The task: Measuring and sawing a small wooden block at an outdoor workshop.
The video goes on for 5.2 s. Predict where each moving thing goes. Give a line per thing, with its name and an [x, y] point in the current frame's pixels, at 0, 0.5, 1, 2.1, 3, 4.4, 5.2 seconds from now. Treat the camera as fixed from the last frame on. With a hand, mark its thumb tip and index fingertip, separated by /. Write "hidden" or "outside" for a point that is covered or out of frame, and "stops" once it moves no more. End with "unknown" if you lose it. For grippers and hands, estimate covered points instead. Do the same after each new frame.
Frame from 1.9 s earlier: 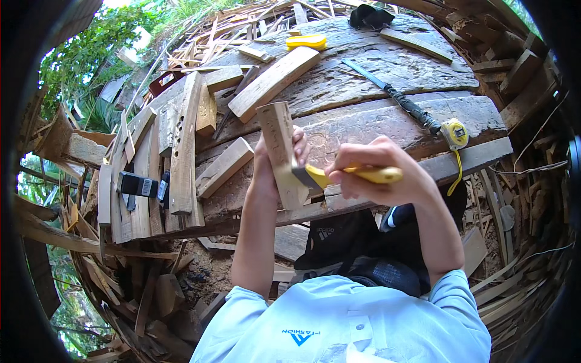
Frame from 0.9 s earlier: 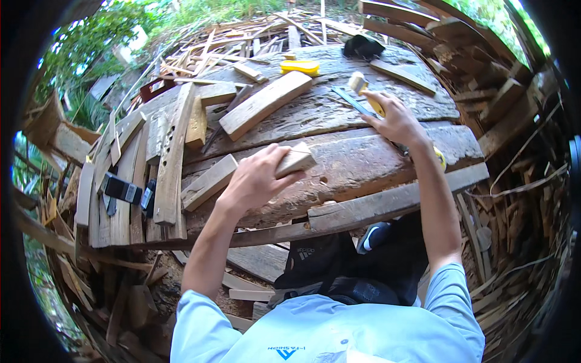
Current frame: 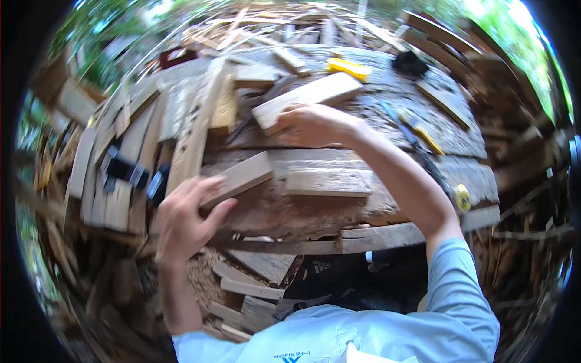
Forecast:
small rectangular wooden block: [329, 182] [329, 182] [329, 182] [329, 182] [329, 182] [358, 182] [357, 159]
yellow tape measure: [462, 198] [461, 197] [459, 197] [384, 147] [424, 160] [418, 169] [412, 161]
left hand: [231, 202]/[219, 180] [205, 181]/[197, 164] [242, 203]/[239, 177] [335, 137]/[335, 137] [316, 143]/[314, 141] [315, 163]/[314, 156] [310, 149]/[309, 140]
right hand: [283, 142]/[279, 132] [389, 108]/[390, 96] [452, 208]/[467, 194] [373, 154]/[365, 125] [412, 172]/[408, 142] [401, 179]/[400, 166] [396, 169]/[394, 148]

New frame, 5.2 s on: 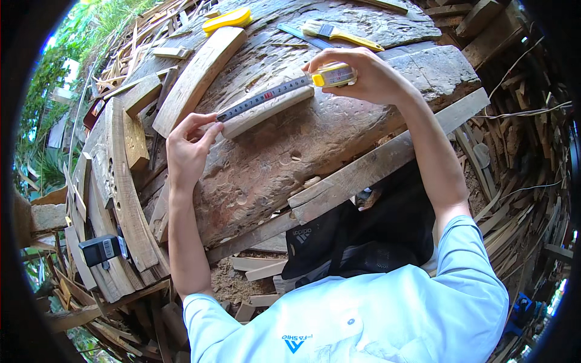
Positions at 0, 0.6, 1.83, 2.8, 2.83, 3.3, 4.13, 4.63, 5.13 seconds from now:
small rectangular wooden block: [269, 109] [271, 109] [274, 102] stops
yellow tape measure: [334, 76] [332, 71] [342, 61] [337, 37] [336, 36] [330, 46] [339, 51] [339, 52] [341, 55]
left hand: [219, 127]/[215, 118] [222, 124]/[218, 113] [226, 122]/[224, 115] [227, 118]/[224, 108] [227, 118]/[224, 108] [229, 120]/[227, 111] [223, 123]/[221, 111] [222, 120]/[220, 112] [229, 122]/[227, 116]
right hand: [328, 93]/[308, 71] [318, 93]/[311, 67] [332, 76]/[320, 56] [329, 55]/[330, 23] [327, 53]/[328, 22] [325, 63]/[316, 32] [334, 73]/[324, 43] [332, 75]/[325, 46] [334, 76]/[331, 51]

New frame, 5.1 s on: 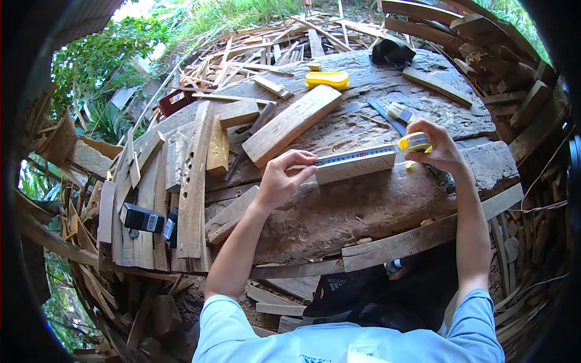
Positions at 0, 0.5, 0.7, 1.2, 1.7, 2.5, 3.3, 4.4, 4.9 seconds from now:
small rectangular wooden block: [355, 168] [355, 169] [357, 168] [356, 165] [352, 168] [355, 183] stops
yellow tape measure: [415, 142] [412, 144] [413, 143] [410, 128] [409, 138] [416, 157] [414, 159] [418, 162] [419, 168]
left hand: [314, 170]/[313, 165] [314, 172]/[313, 166] [314, 168]/[315, 162] [314, 168]/[313, 160] [307, 163]/[309, 152] [308, 177]/[311, 169] [307, 175]/[311, 169] [307, 180]/[308, 172] [308, 180]/[310, 172]
right hand: [405, 159]/[408, 137] [403, 161]/[406, 139] [404, 156]/[408, 135] [403, 141]/[401, 115] [403, 155]/[396, 124] [408, 179]/[404, 162] [407, 178]/[404, 164] [414, 187]/[396, 159] [418, 200]/[398, 166]

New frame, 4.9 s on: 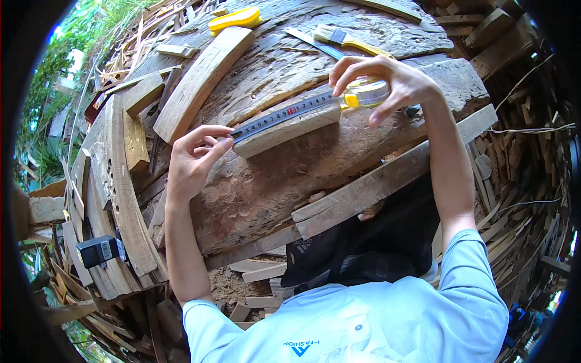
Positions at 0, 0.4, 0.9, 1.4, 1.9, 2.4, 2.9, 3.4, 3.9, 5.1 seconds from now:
yellow tape measure: [367, 93] [366, 87] [352, 70] [354, 75] [353, 77] [356, 75] [358, 77] [356, 78] [356, 75] [360, 72]
left hand: [229, 142]/[230, 132] [229, 139]/[228, 130] [221, 130]/[221, 124] [222, 132]/[222, 126] [222, 135]/[222, 128] [231, 151]/[226, 129] [235, 151]/[229, 129] [230, 139]/[230, 131] [231, 140]/[234, 128] [245, 151]/[238, 131]
right hand: [373, 134]/[337, 96] [365, 119]/[340, 90] [350, 95]/[331, 68] [350, 95]/[332, 70] [351, 97]/[333, 72] [353, 98]/[334, 71] [355, 98]/[336, 73] [344, 78]/[336, 67] [344, 79]/[337, 68] [346, 102]/[335, 64]

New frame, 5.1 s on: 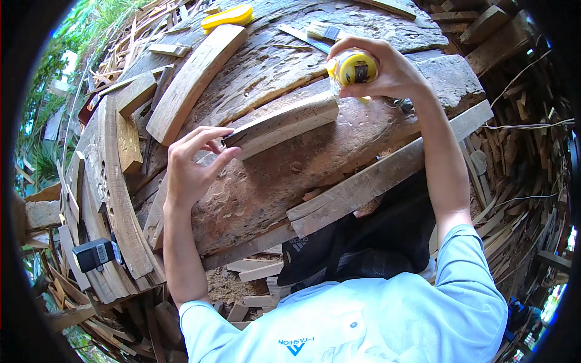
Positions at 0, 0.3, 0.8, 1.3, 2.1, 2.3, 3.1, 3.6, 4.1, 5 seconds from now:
yellow tape measure: [353, 69] [352, 73] [351, 69] [352, 70] [353, 71] [351, 70] [352, 70] [360, 82] [364, 83] [358, 83]
left hand: [238, 151]/[231, 130] [239, 152]/[231, 133] [237, 149]/[229, 127] [228, 142]/[231, 129] [228, 140]/[232, 130] [227, 141]/[232, 131] [231, 141]/[233, 131] [224, 145]/[221, 142] [225, 147]/[222, 143] [225, 153]/[222, 145]
right hand: [340, 99]/[328, 61] [340, 103]/[330, 67] [338, 94]/[329, 62] [339, 96]/[329, 63] [339, 97]/[329, 66] [338, 97]/[330, 67] [338, 96]/[331, 66] [357, 110]/[337, 78] [361, 111]/[341, 80] [352, 108]/[337, 80]

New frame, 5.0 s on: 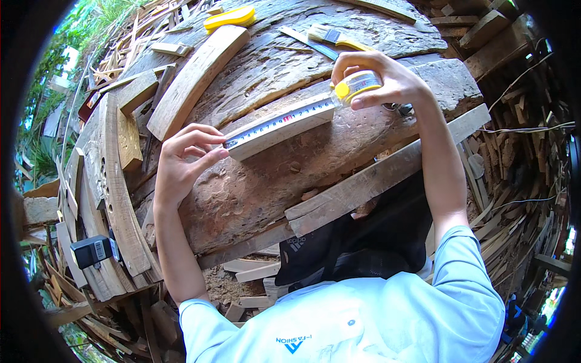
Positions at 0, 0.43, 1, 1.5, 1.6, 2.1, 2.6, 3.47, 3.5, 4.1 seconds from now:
small rectangular wooden block: [280, 128] [281, 128] [280, 125] [199, 136] [206, 134] [191, 152] [195, 134] [193, 162] [200, 152] [189, 162]
yellow tape measure: [358, 86] [358, 87] [352, 66] [331, 56] [235, 111] [175, 148] [260, 89] [200, 158] [218, 129] [299, 93]
left hand: [226, 152]/[223, 144] [228, 153]/[224, 144] [240, 159]/[228, 133] [218, 148]/[178, 127] [227, 141]/[188, 117] [223, 135]/[189, 115] [219, 144]/[180, 120] [224, 153]/[187, 133] [225, 158]/[185, 135] [184, 196]/[150, 145]
right hand: [352, 110]/[338, 83] [354, 113]/[338, 83] [345, 79]/[342, 61] [309, 99]/[295, 33] [248, 161]/[183, 95] [195, 173]/[146, 147] [256, 118]/[228, 85] [211, 183]/[155, 160] [222, 163]/[171, 126] [286, 108]/[282, 82]

